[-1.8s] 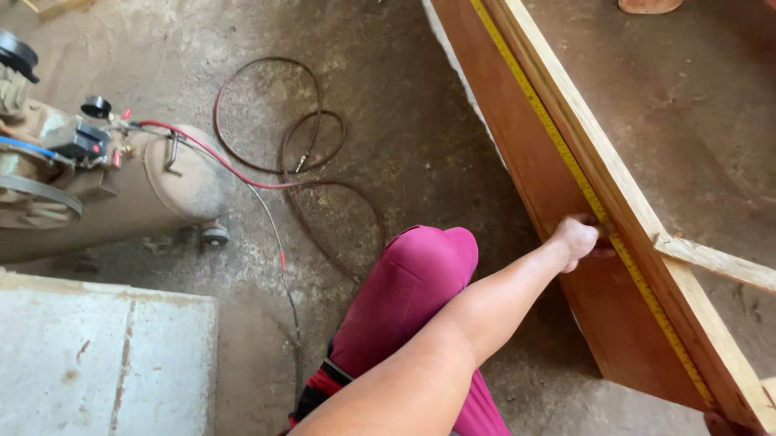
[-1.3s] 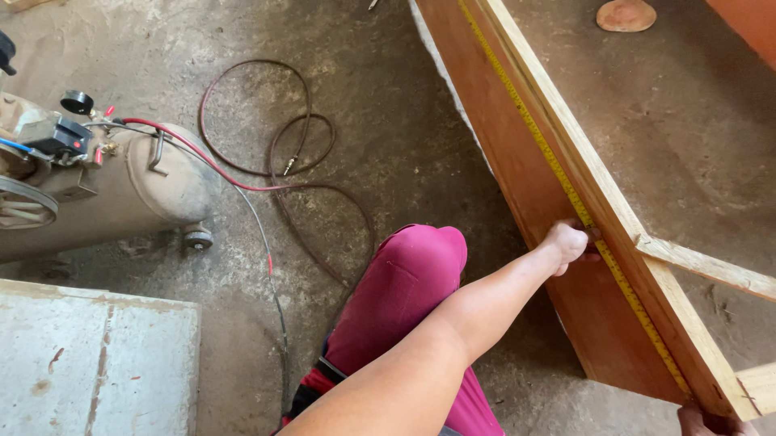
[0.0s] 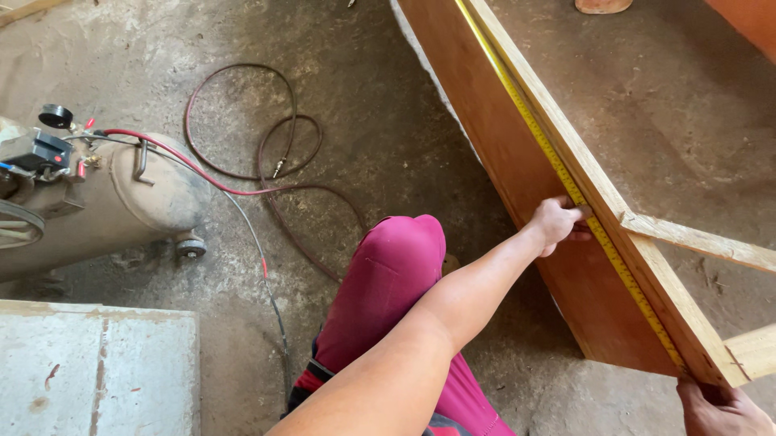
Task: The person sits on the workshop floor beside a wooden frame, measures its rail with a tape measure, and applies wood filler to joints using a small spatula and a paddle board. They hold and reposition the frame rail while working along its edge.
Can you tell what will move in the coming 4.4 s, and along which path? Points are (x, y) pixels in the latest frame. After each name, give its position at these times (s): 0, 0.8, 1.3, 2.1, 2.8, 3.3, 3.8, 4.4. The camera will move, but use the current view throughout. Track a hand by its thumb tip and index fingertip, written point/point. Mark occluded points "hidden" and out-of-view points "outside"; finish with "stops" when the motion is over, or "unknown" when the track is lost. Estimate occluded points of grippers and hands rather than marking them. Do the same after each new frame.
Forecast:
yellow tape measure: (567, 184) (597, 186) (686, 308) (638, 217) (688, 273) (645, 223) (649, 227) (644, 213)
left hand: (601, 197)/(605, 200) (623, 198)/(624, 202) (640, 225)/(635, 229) (646, 201)/(639, 212) (643, 256)/(673, 239) unknown
right hand: (681, 379)/(692, 367) (694, 383)/(699, 379) outside (752, 396)/(755, 392) (771, 366)/(767, 373) (746, 363)/(740, 367) (742, 386)/(739, 391) (729, 392)/(729, 397)

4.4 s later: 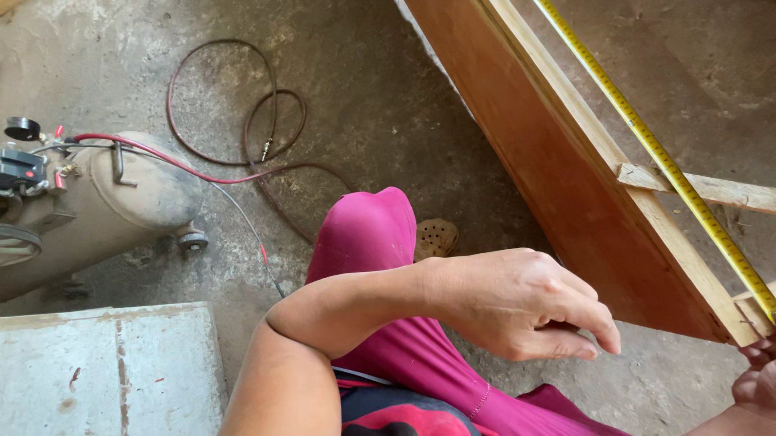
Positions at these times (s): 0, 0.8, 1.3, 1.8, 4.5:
yellow tape measure: (658, 151) (666, 152) outside outside hidden
left hand: (586, 359)/(602, 354) (578, 320)/(589, 314) (590, 266)/(625, 253) (681, 214)/(679, 208) unknown
right hand: (753, 334)/(752, 339) (745, 335)/(748, 341) outside outside (681, 332)/(692, 320)

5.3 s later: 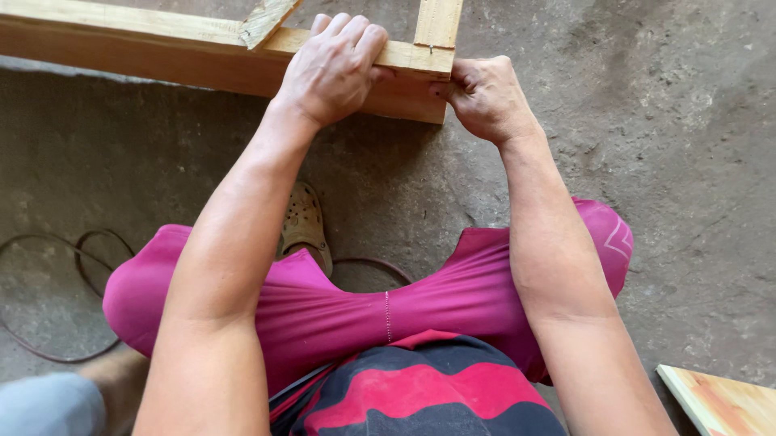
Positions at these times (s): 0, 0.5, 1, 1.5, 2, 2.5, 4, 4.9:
left hand: (388, 74)/(377, 50) (393, 74)/(383, 47) (404, 74)/(391, 48) (408, 87)/(412, 75) (214, 133)/(219, 129) outside outside outside
right hand: (434, 87)/(430, 67) (441, 88)/(437, 68) (501, 73)/(504, 28) (508, 184)/(525, 159) (378, 312)/(399, 283) (367, 294)/(394, 267) (226, 419)/(263, 392) outside/(323, 425)

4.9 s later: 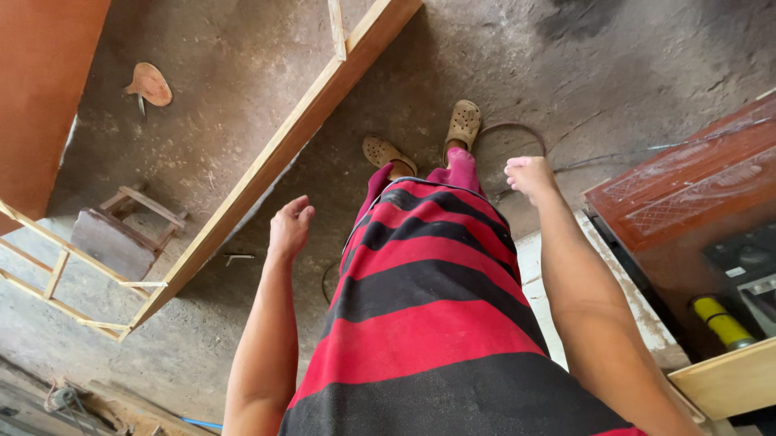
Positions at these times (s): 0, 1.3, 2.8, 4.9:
left hand: (311, 208)/(304, 198) (302, 242)/(298, 235) (376, 72)/(362, 46) (384, 49)/(377, 36)
right hand: (503, 167)/(503, 160) (459, 155)/(462, 150) (499, 97)/(498, 100) unknown

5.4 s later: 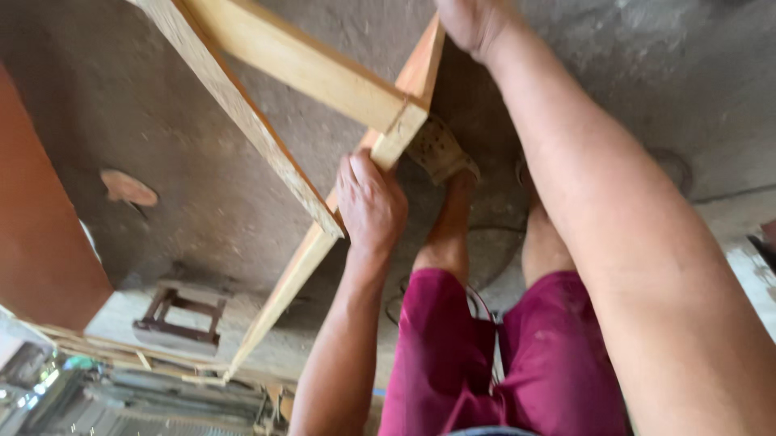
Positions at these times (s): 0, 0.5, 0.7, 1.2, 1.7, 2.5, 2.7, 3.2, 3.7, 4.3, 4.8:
left hand: (388, 165)/(371, 151) (385, 161)/(370, 149) (391, 156)/(368, 136) (397, 348)/(385, 329) (410, 404)/(402, 383) outside/(431, 431) outside/(433, 426) outside outside outside outside/(342, 435)

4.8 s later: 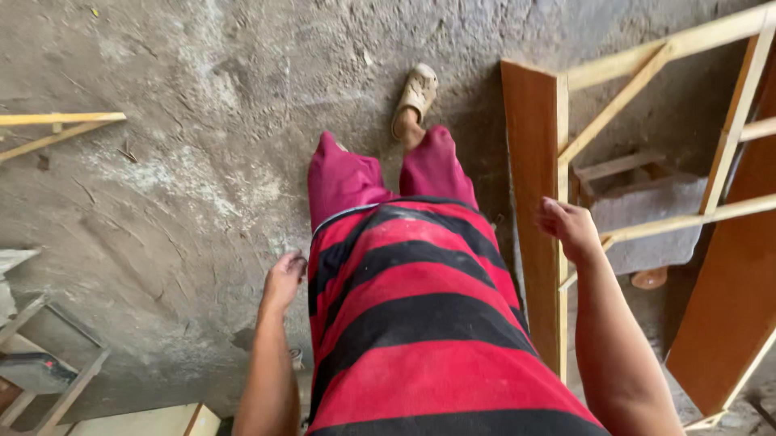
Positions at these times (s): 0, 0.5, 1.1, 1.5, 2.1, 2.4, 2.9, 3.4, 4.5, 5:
left hand: (301, 257)/(300, 247) (232, 128)/(233, 116) (216, 93)/(218, 83) (233, 28)/(237, 8) (336, 171)/(343, 151) (392, 154)/(399, 139) (542, 221)/(547, 209) (483, 297)/(484, 284) (528, 347)/(525, 333) (592, 383)/(589, 368)
right hand: (548, 203)/(539, 205) (482, 297)/(474, 308) (441, 305)/(436, 301) (399, 302)/(392, 299) (401, 338)/(393, 330) (386, 337)/(380, 332) (391, 347)/(385, 339) (437, 409)/(435, 399) outside/(599, 433) (716, 418)/(722, 407)

